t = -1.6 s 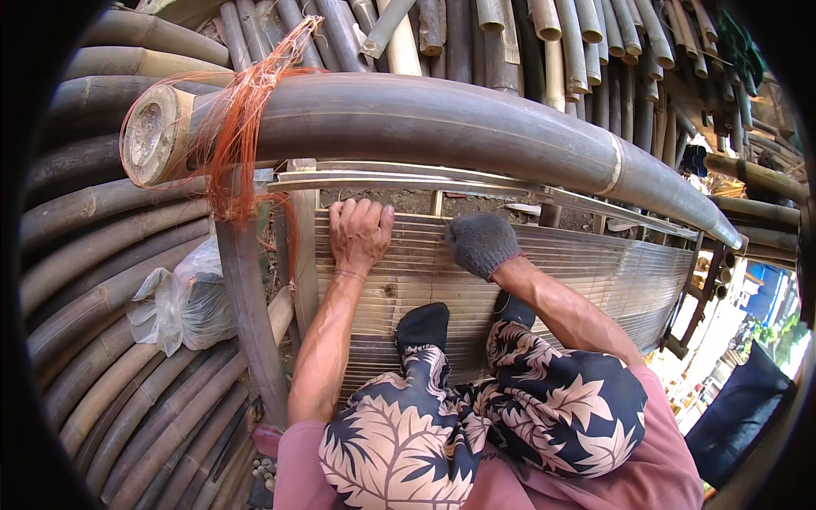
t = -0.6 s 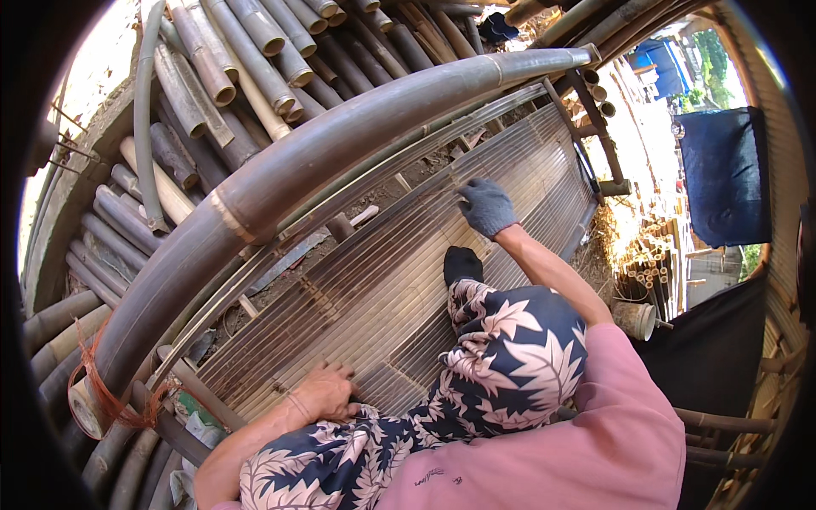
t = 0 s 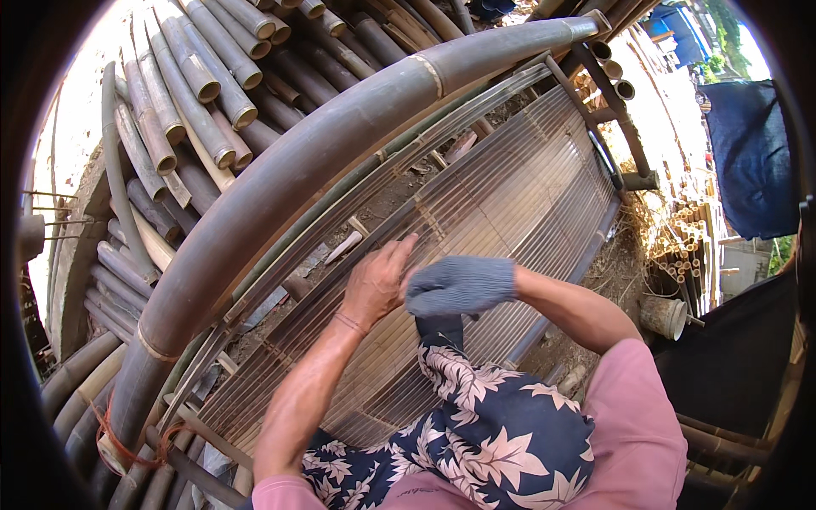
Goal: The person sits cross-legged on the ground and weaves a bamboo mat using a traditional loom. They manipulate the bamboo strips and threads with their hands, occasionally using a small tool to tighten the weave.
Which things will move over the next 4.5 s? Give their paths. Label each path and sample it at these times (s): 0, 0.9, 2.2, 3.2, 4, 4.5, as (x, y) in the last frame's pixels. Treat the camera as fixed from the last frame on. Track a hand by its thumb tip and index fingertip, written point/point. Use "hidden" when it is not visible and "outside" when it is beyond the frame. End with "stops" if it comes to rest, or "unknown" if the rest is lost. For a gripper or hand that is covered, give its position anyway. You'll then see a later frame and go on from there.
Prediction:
thin orange string: hidden (354, 236) (418, 245) (385, 249) (394, 253) (456, 253)
left hand: (404, 269)/(410, 243) (352, 242)/(346, 250) (362, 247)/(345, 241) (368, 253)/(364, 256) (365, 252)/(365, 257) (345, 242)/(330, 240)
right hand: (418, 300)/(419, 292) (375, 237)/(374, 231) (664, 231)/(670, 249) (404, 236)/(407, 239) (410, 258)/(420, 267) (561, 239)/(566, 236)

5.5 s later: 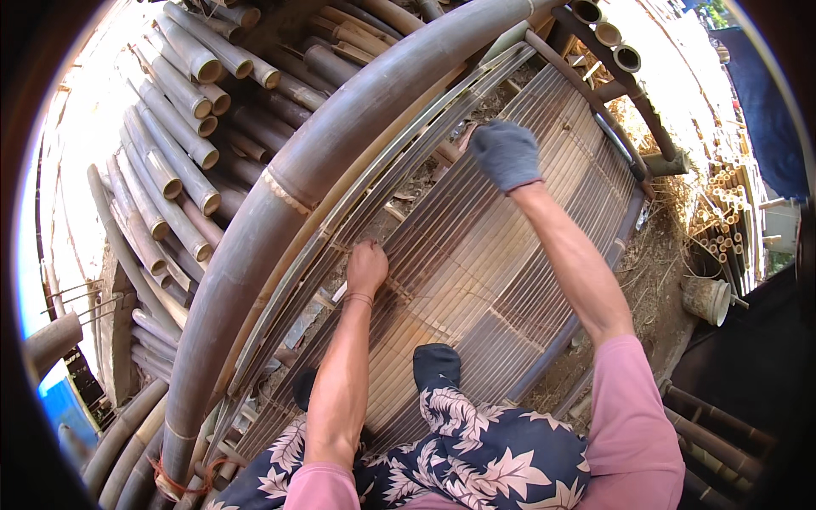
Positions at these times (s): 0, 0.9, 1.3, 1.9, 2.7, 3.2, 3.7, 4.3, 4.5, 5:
thin orange string: hidden (445, 222) (545, 257) (416, 232) (431, 221) (435, 237) hidden hidden hidden hidden
left hand: (375, 244)/(373, 240) (393, 227)/(401, 228) (391, 227)/(378, 221) (398, 234)/(395, 241) (402, 235)/(399, 237) (399, 235)/(393, 232) (466, 166)/(447, 155) (450, 77)/(406, 49) (448, 79)/(409, 47) (493, 109)/(507, 60)
right hand: (478, 139)/(489, 144) (511, 258)/(503, 254) (741, 343)/(747, 334) (436, 235)/(441, 212) (455, 207)/(466, 217) (458, 240)/(463, 250) (616, 327)/(620, 320) (621, 201)/(621, 199) (607, 153)/(609, 153) (554, 132)/(560, 133)

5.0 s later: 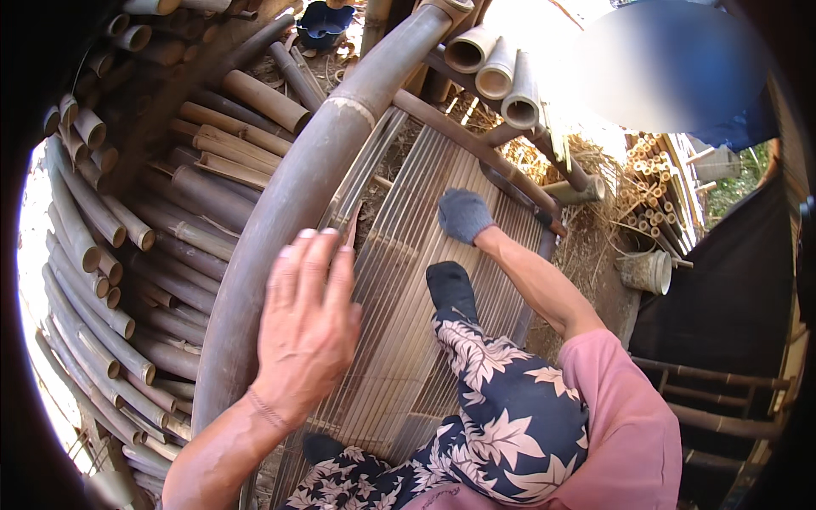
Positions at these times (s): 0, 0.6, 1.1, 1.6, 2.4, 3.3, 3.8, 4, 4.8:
thin orange string: hidden hidden (369, 204) (373, 196) (487, 234) (405, 166) (413, 206) (417, 202) hidden
left hand: (342, 310)/(340, 249) (368, 221)/(365, 223) (376, 208)/(372, 217) (378, 206)/(374, 212) (405, 218)/(372, 208) (420, 219)/(386, 209) (423, 219)/(386, 210) (423, 220)/(384, 211) (311, 329)/(301, 322)
right hand: (440, 210)/(448, 206) (431, 128)/(433, 132) (390, 198)/(384, 198) (393, 191)/(381, 184) (647, 221)/(650, 215) (414, 128)/(413, 150) (431, 216)/(442, 219) (441, 210)/(447, 212) (413, 163)/(413, 158)

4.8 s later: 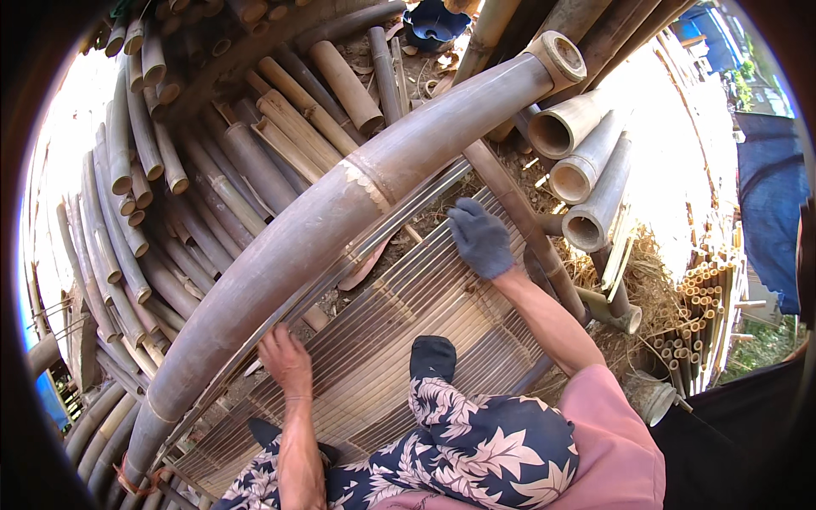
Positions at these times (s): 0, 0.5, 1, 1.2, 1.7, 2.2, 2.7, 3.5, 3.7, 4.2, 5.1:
thin orange string: hidden hidden hidden hidden hidden hidden (408, 245) (408, 245) (440, 262) (491, 311) (429, 230)
long thin bamboo slat: (287, 324) (310, 334) (313, 328) (313, 328) (328, 316) (337, 308) (334, 318) (324, 318) stops
left hand: (293, 335)/(287, 326) (294, 362)/(285, 352) (328, 343)/(309, 320) (452, 287)/(436, 242) (386, 260)/(381, 254) (390, 253)/(384, 254) (400, 244)/(395, 255) (400, 253)/(407, 261) (395, 234)/(402, 245) (406, 244)/(400, 245) (429, 265)/(405, 253)
right hand: (456, 224)/(458, 218) (442, 208)/(450, 211) (519, 240)/(516, 233) (596, 299)/(595, 293) (442, 198)/(446, 199) (465, 179)/(466, 188) (426, 230)/(428, 228) (414, 259)/(412, 244) (501, 281)/(498, 285) (584, 364)/(597, 352) (472, 195)/(466, 223)

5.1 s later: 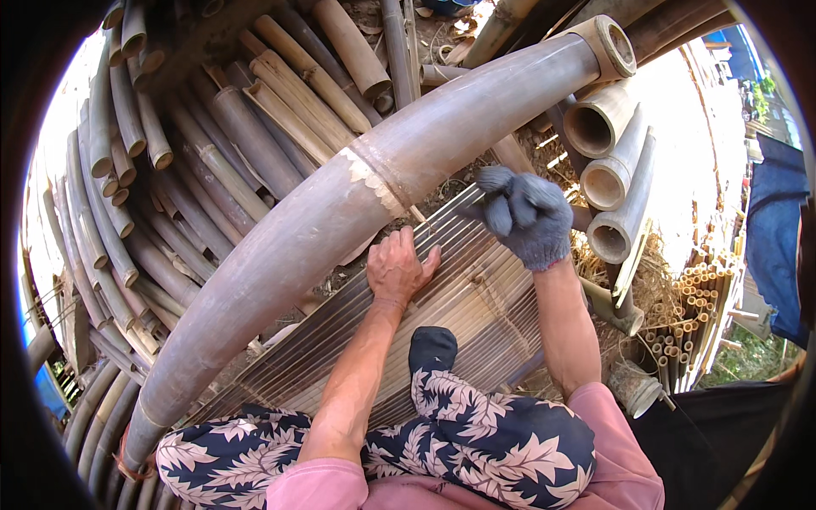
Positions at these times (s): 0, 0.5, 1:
thin orange string: (442, 219) (454, 238) (454, 233)
left hand: (435, 249)/(410, 235) (437, 249)/(411, 229) (431, 228)/(426, 222)
right hand: (495, 185)/(485, 215) (472, 256)/(481, 261) (479, 241)/(490, 251)

